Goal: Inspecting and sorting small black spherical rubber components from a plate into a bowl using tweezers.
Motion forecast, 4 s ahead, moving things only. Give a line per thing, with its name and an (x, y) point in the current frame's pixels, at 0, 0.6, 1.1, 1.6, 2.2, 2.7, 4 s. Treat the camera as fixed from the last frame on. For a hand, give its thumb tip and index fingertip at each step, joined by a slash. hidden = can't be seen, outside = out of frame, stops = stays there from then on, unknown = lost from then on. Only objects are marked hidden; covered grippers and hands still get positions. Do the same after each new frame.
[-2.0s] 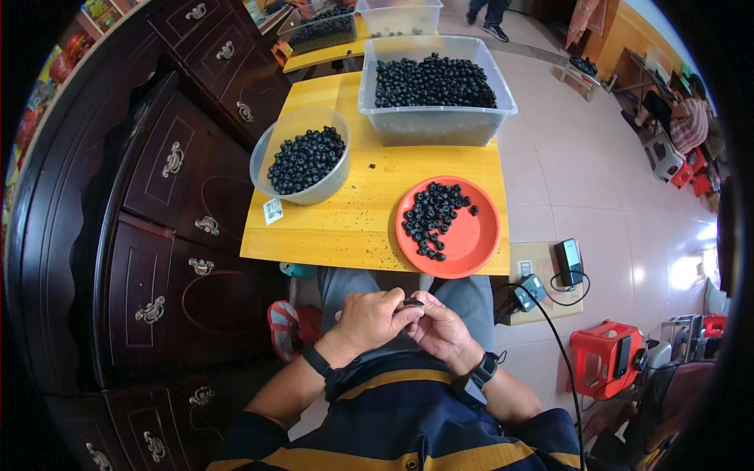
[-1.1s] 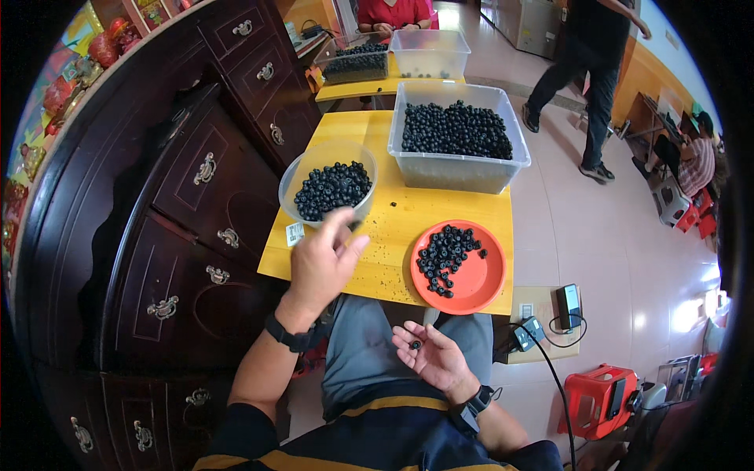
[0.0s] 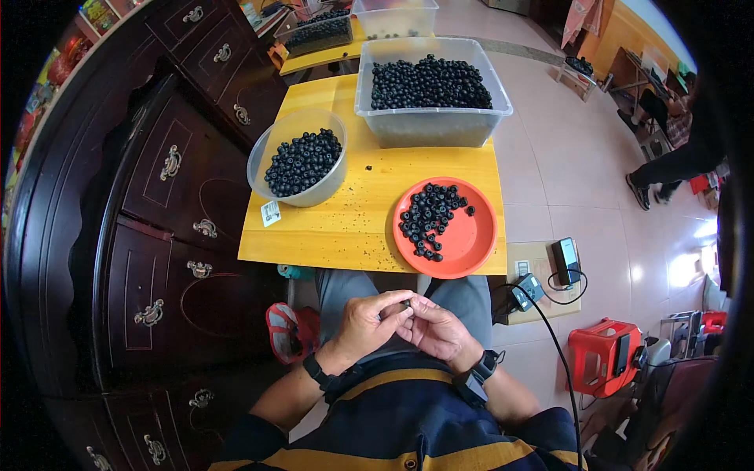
small metal trimming blade: (394, 310) (397, 307) (402, 304) (405, 309) (391, 298) (340, 213) (368, 274)
left hand: (407, 311)/(410, 292) (413, 317)/(389, 306) (419, 320)/(391, 309) (417, 320)/(390, 318) (400, 307)/(391, 294) (347, 226)/(337, 211) (372, 284)/(369, 270)
right hand: (418, 299)/(404, 298) (424, 298)/(415, 297) (420, 305)/(411, 300) (420, 305)/(415, 303) (415, 305)/(410, 302) (566, 365)/(616, 321) (477, 264)/(495, 234)

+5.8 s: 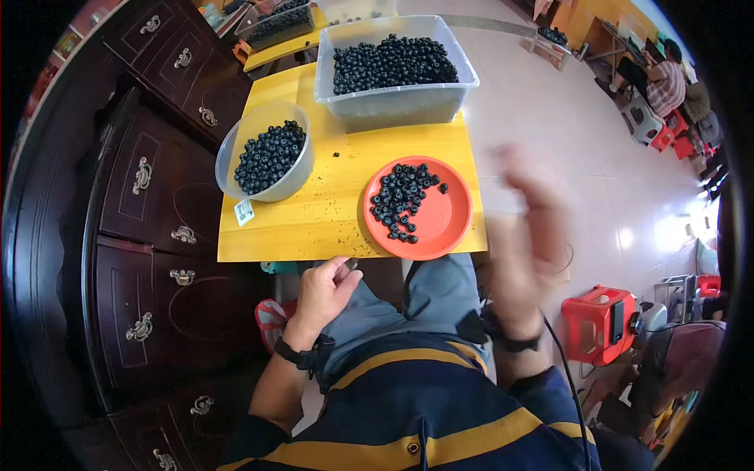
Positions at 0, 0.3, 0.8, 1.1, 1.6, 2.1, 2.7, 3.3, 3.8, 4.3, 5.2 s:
small metal trimming blade: (351, 264) (356, 267) (366, 267) (371, 265) (377, 267) (373, 268) (382, 278) (390, 278) (391, 280) (384, 282) (385, 284)
left hand: (358, 274)/(352, 262) (362, 279)/(353, 271) (373, 277)/(362, 275) (378, 277)/(364, 280) (384, 280)/(371, 283) (381, 283)/(369, 285) (391, 289)/(391, 270) (400, 284)/(399, 271) (392, 281)/(398, 280) (395, 296)/(379, 293) (403, 294)/(378, 292)
right hand: (507, 221)/(528, 171) (391, 243)/(391, 219) (388, 251)/(395, 230) (388, 256)/(395, 239) (391, 245)/(402, 239) (402, 212)/(412, 210) (392, 268)/(379, 286) (410, 267)/(384, 279) (406, 273)/(398, 282) (403, 269)/(396, 284) (397, 268)/(395, 282)

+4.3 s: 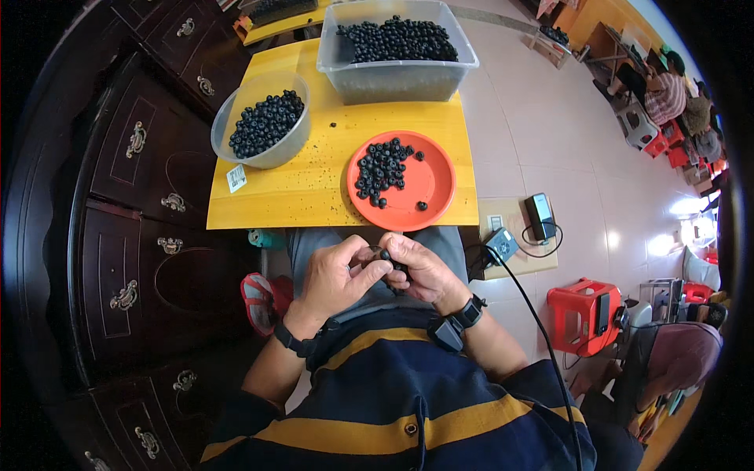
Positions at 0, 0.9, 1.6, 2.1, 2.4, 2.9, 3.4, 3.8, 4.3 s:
small metal trimming blade: (373, 250) (374, 252) (376, 250) (382, 253) (373, 246) (278, 140) (381, 262) (382, 256) (366, 252)
handful of black rubber pieces: (399, 270) (398, 273) (397, 275) (398, 277) (399, 270) (392, 268) (386, 277) stops
left hand: (384, 263)/(368, 261) (392, 262)/(367, 260) (394, 261)/(367, 254) (395, 263)/(369, 258) (389, 258)/(371, 247) (304, 162)/(282, 139) (379, 269)/(373, 256) (379, 262)/(375, 251) (370, 260)/(366, 251)
right hand: (392, 238)/(385, 253) (386, 237)/(383, 251) (382, 241)/(381, 252) (385, 238)/(380, 251) (391, 232)/(384, 248) (387, 235)/(374, 250) (380, 241)/(368, 250) (385, 240)/(369, 246) (377, 248)/(367, 249)

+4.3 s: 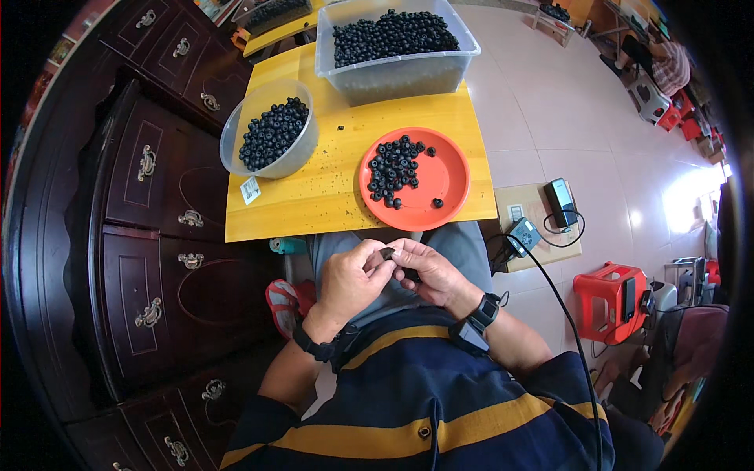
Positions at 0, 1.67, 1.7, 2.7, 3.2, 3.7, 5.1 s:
small metal trimming blade: (384, 253) (379, 245) (381, 246) (395, 256) (386, 255) (317, 193) (391, 239)
handful of black rubber pieces: (410, 274) (418, 278) (418, 278) (417, 274) (411, 277) (408, 278) (418, 261)
left hand: (389, 261)/(385, 252) (397, 266)/(381, 262) (397, 267)/(379, 263) (407, 267)/(384, 264) (397, 267)/(380, 260) (326, 210)/(314, 189) (385, 266)/(387, 257)
right hand: (395, 248)/(386, 250) (404, 252)/(401, 255) (405, 251)/(401, 253) (403, 247)/(402, 250) (397, 248)/(395, 253) (396, 251)/(389, 260) (408, 229)/(401, 242)

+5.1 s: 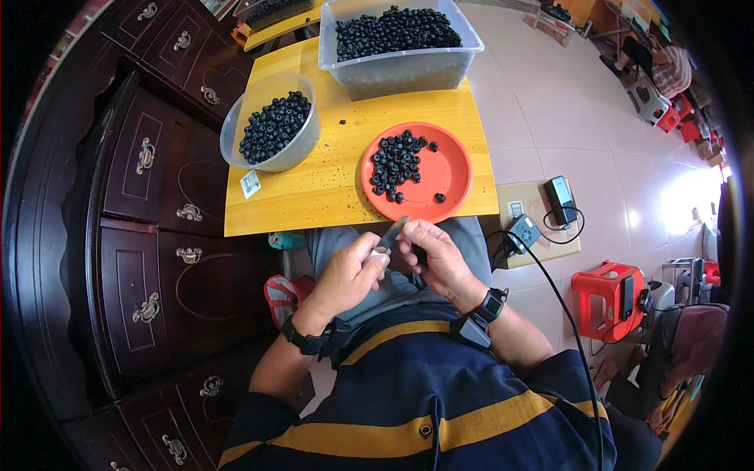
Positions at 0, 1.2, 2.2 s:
handful of black rubber pieces: (419, 256) (409, 271) (413, 273)
right hand: (411, 224)/(403, 236) (406, 238)/(392, 245) (402, 247)/(397, 250)

